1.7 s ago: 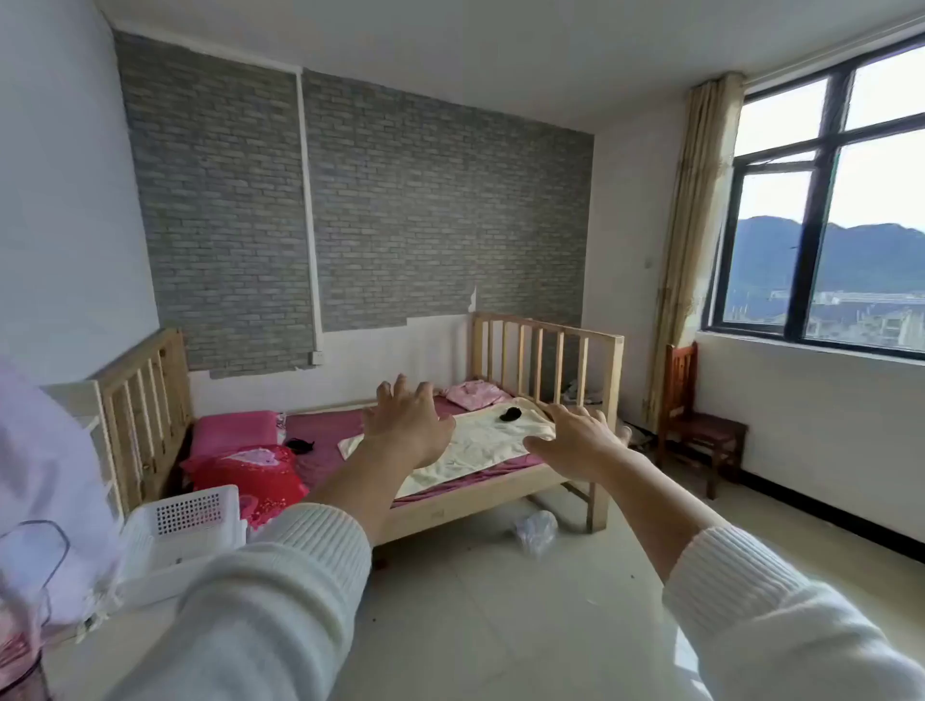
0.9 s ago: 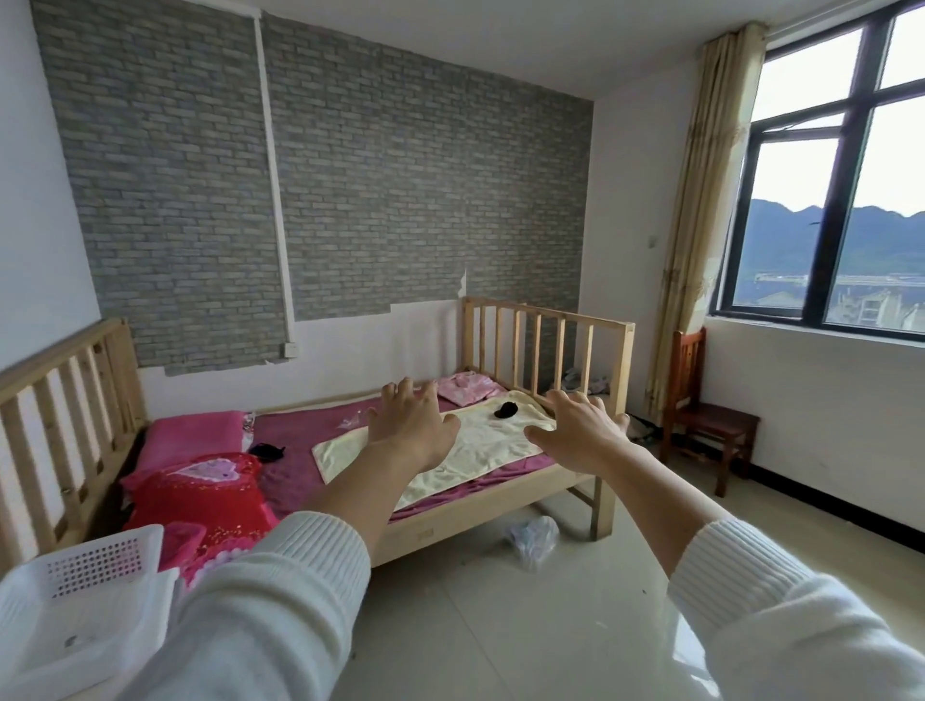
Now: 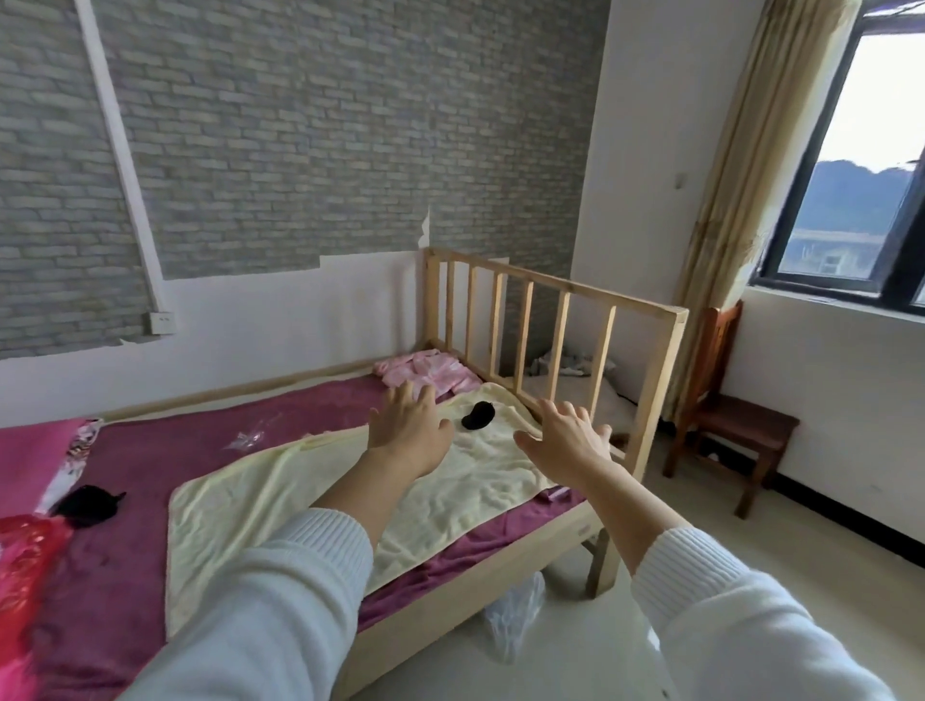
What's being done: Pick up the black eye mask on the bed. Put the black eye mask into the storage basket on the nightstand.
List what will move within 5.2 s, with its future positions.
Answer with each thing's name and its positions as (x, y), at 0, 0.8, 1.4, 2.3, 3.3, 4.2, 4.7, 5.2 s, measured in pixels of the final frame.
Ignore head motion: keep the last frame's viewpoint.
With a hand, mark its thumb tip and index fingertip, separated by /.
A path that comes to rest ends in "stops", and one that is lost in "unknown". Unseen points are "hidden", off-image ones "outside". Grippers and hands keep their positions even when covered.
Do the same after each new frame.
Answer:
black and pink eye mask: (478, 416) (478, 416) (478, 416) (475, 398) (463, 342) (458, 342) (464, 324) (437, 355)
left hand: (445, 417)/(429, 388) (480, 375)/(471, 372) (470, 420)/(464, 420) (471, 403)/(470, 415) (448, 346)/(453, 343) (460, 343)/(461, 343) (455, 332)/(452, 335) (445, 386)/(442, 388)
right hand: (513, 429)/(536, 397) (512, 371)/(520, 366) (495, 412)/(501, 412) (484, 403)/(484, 404) (480, 349)/(482, 345) (488, 332)/(479, 336) (467, 337)/(462, 338) (443, 373)/(440, 371)

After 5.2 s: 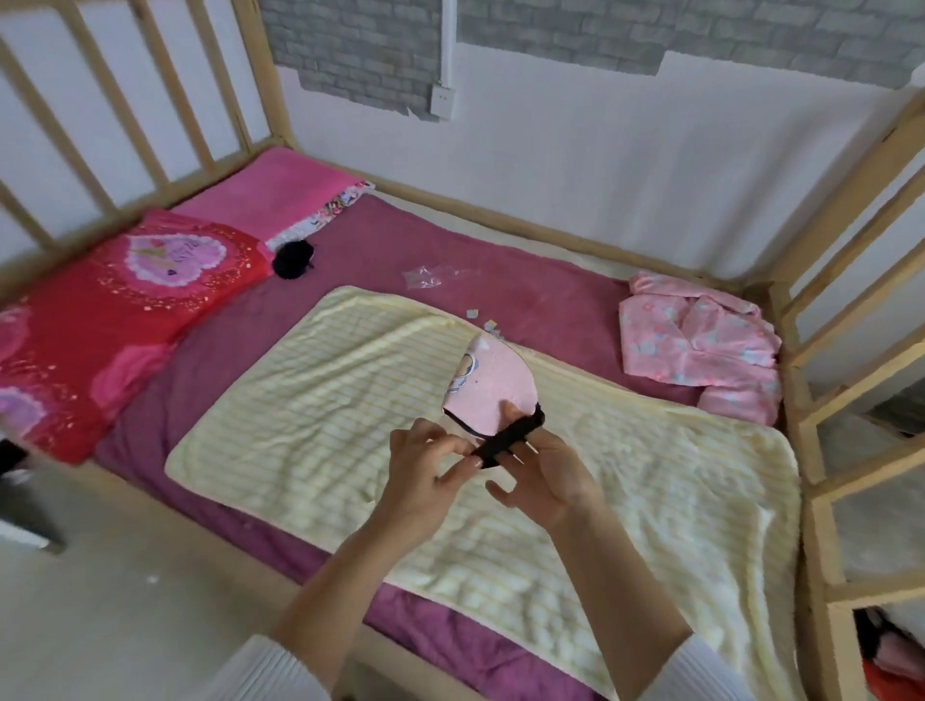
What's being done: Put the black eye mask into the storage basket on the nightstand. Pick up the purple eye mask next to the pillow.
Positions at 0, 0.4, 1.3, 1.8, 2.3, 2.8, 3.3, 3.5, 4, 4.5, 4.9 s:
black and pink eye mask: (490, 389) (190, 476) outside outside outside outside stops
purple and black eye mask: (293, 260) (293, 260) (293, 260) (293, 260) (293, 260) (293, 260) (293, 260) (293, 260) (293, 260) (282, 251) (183, 219)
left hand: (473, 454)/(475, 449) (115, 502)/(123, 504) outside outside outside outside (124, 259)/(137, 248) (173, 252)/(183, 245) (228, 281)/(235, 267) (235, 279)/(237, 264) (188, 212)/(202, 228)
right hand: (503, 423)/(495, 416) (196, 486)/(189, 490) outside outside outside outside (181, 260)/(172, 256) (227, 255)/(222, 249) (277, 275)/(294, 266) (279, 263)/(278, 270) (191, 224)/(186, 228)

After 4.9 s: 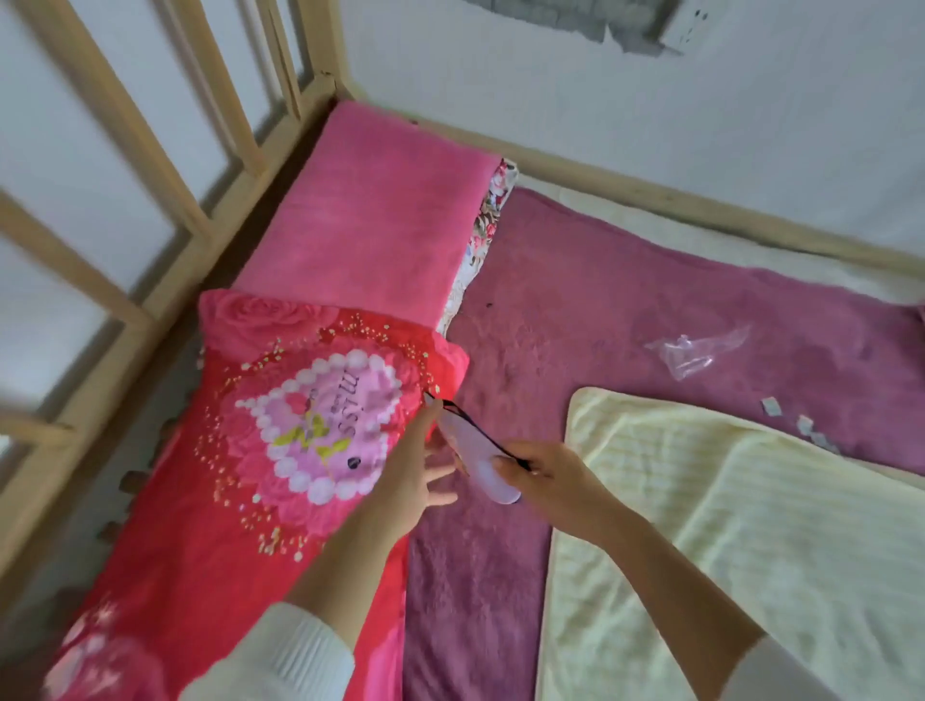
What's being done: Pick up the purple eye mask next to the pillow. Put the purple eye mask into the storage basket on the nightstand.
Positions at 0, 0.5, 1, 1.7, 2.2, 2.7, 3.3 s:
purple and black eye mask: (476, 454) outside outside outside hidden hidden hidden
left hand: (448, 409)/(456, 417) outside/(478, 686) outside unknown
right hand: (496, 462)/(513, 490) outside outside unknown

